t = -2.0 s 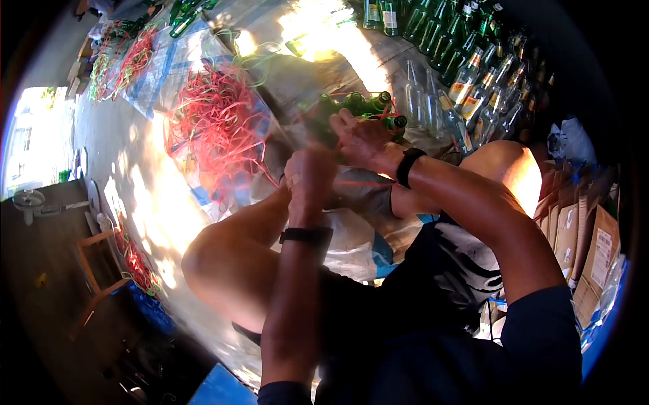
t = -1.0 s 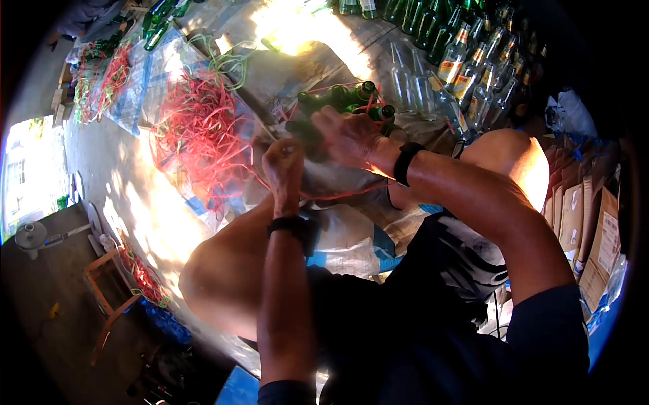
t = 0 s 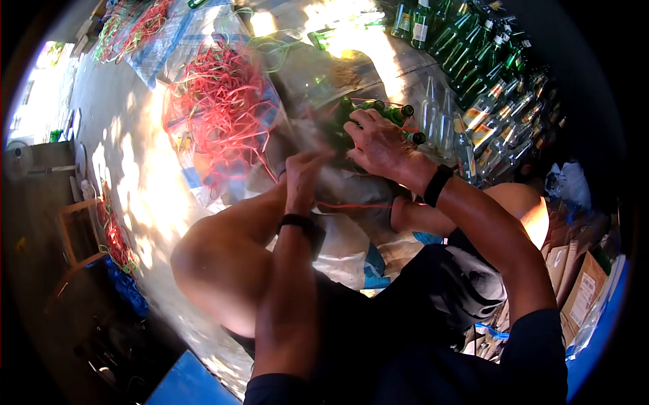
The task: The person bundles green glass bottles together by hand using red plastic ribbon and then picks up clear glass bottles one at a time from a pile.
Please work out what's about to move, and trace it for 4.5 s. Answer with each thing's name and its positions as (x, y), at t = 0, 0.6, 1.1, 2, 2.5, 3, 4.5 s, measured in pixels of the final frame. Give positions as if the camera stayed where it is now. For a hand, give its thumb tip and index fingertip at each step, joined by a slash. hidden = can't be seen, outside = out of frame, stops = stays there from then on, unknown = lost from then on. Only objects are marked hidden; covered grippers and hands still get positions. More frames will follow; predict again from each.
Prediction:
red plastic ribbon strand: (333, 202) (332, 166) (337, 158) (337, 148) (339, 145) (351, 137) (344, 190)
left hand: (329, 149)/(330, 150) (329, 143)/(328, 149) (330, 142)/(328, 148) (292, 187)/(298, 196) (326, 135)/(335, 147) (325, 140)/(331, 145) (315, 138)/(312, 140)
right hand: (355, 145)/(351, 123) (346, 148)/(334, 143) (345, 143)/(334, 145) (347, 143)/(349, 131) (352, 134)/(359, 128) (367, 116)/(379, 112) (362, 151)/(371, 143)

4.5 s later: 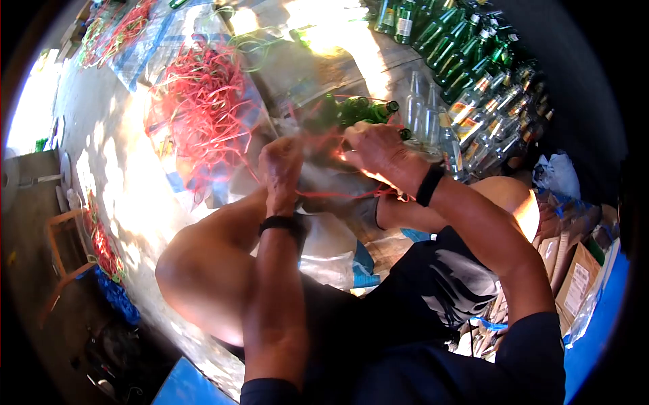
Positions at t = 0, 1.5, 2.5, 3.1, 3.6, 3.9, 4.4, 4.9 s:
red plastic ribbon strand: (330, 190) (351, 138) (348, 152) (335, 148) (333, 144) stops
left hand: (298, 137)/(294, 140) (316, 139)/(316, 135) (307, 135)/(301, 117) (309, 135)/(302, 117) (308, 131)/(298, 114) (306, 135)/(298, 116) (303, 137)/(299, 118) (309, 138)/(301, 120)
right hand: (347, 149)/(355, 141) (337, 181)/(342, 165) (397, 145)/(402, 141) (362, 140)/(366, 135) (419, 96)/(381, 94) (424, 89)/(378, 86) (350, 29)/(304, 25) (316, 56)/(289, 53)

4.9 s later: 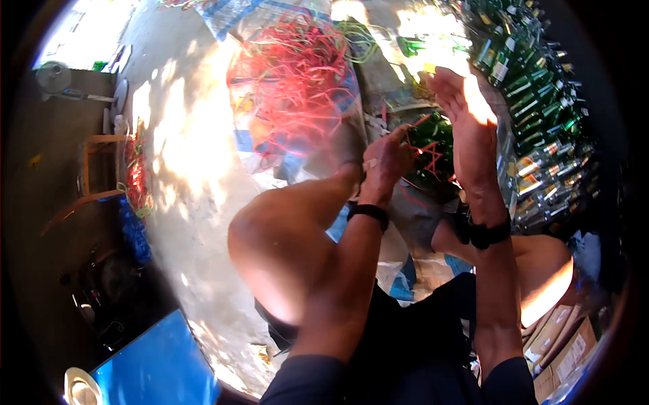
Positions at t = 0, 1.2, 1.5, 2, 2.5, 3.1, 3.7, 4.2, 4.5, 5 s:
red plastic ribbon strand: (428, 158) (428, 163) (431, 163) (430, 161) (422, 155) (429, 162) (432, 160) (485, 177) (494, 180) (492, 177)
left hand: (412, 146)/(408, 126) (410, 142)/(407, 122) (408, 142)/(407, 123) (409, 142)/(407, 123) (403, 143)/(403, 128) (412, 146)/(409, 127) (415, 148)/(416, 130) (451, 158)/(456, 153) (465, 192)/(469, 186) (462, 233)/(467, 227)
right hand: (469, 84)/(440, 68) (588, 174)/(557, 151) (519, 194)/(496, 174) (464, 231)/(457, 210) (581, 274)/(580, 256) (560, 305)/(564, 278) (563, 304)/(566, 278) (559, 282)/(560, 270) (542, 282)/(540, 272) (516, 271)/(515, 264)

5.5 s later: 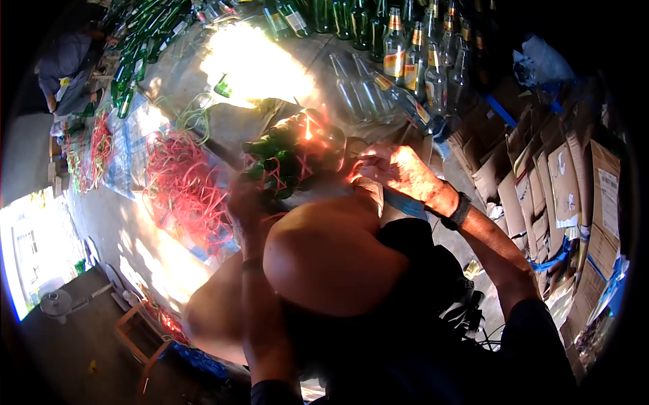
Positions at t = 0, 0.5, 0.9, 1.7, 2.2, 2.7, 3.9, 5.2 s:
bundle of green glass bottles: (289, 154) (291, 155) (294, 151) (298, 139) (289, 136) (289, 137) (290, 137) (279, 149)
red plastic ribbon strand: (282, 174) (285, 210) (288, 211) (310, 209) (306, 218) (306, 218) (293, 191) (281, 195)
left hand: (258, 181)/(259, 172) (251, 183)/(247, 174) (252, 185)/(244, 175) (281, 191)/(275, 184) (280, 193)/(278, 193) (283, 189)/(279, 192) (270, 176)/(269, 175) (269, 181)/(275, 181)
right hand: (366, 170)/(361, 159) (317, 139)/(312, 121) (313, 124)/(313, 120) (298, 91)/(283, 84) (289, 188)/(273, 165) (290, 183)/(272, 165) (295, 177)/(271, 165) (294, 159)/(281, 141)

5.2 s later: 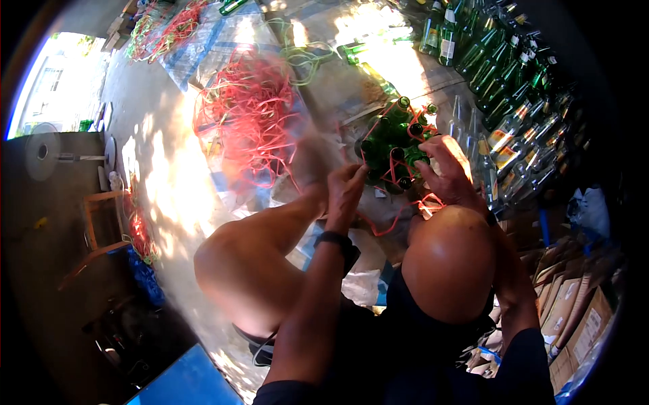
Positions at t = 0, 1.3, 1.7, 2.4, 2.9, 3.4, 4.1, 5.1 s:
red plastic ribbon strand: (367, 182) (397, 191) (399, 199) (397, 196) (389, 189) (389, 190) (391, 186) (397, 181)
left hand: (368, 164)/(368, 166) (398, 186)/(400, 187) (397, 191)/(398, 188) (390, 185)/(389, 188) (385, 184)/(384, 186) (385, 182)/(385, 186) stops
right hand: (418, 164)/(423, 142) (405, 116)/(403, 104) (404, 160)/(399, 157) (413, 190)/(397, 185) (414, 188)/(400, 186) (412, 184)/(399, 180) (410, 183)/(402, 178) (413, 168)/(410, 163)

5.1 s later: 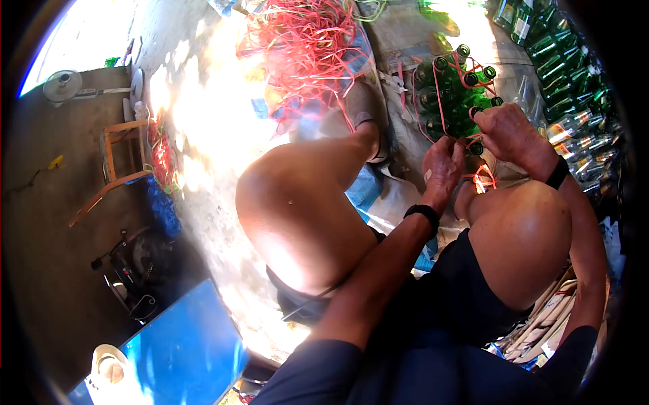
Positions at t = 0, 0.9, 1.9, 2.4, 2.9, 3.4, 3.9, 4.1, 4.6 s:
red plastic ribbon strand: (469, 139) (471, 139) (473, 132) (475, 131) (476, 128) (469, 126) (468, 127) (464, 126) (463, 135)
left hand: (460, 136)/(455, 143) (462, 138)/(456, 143) (459, 137)/(460, 142) (462, 138)/(462, 144) (463, 139)/(463, 143) (461, 138)/(461, 137) (457, 144)/(456, 148) (453, 143)/(451, 148) (454, 137)/(443, 122)
right hand: (489, 130)/(487, 124) (488, 126)/(484, 115) (493, 106)/(492, 105) (490, 101)/(493, 101) (490, 101)/(493, 100) (477, 96)/(477, 96) (474, 95)/(478, 98) (476, 100)/(479, 102) (495, 143)/(495, 119)

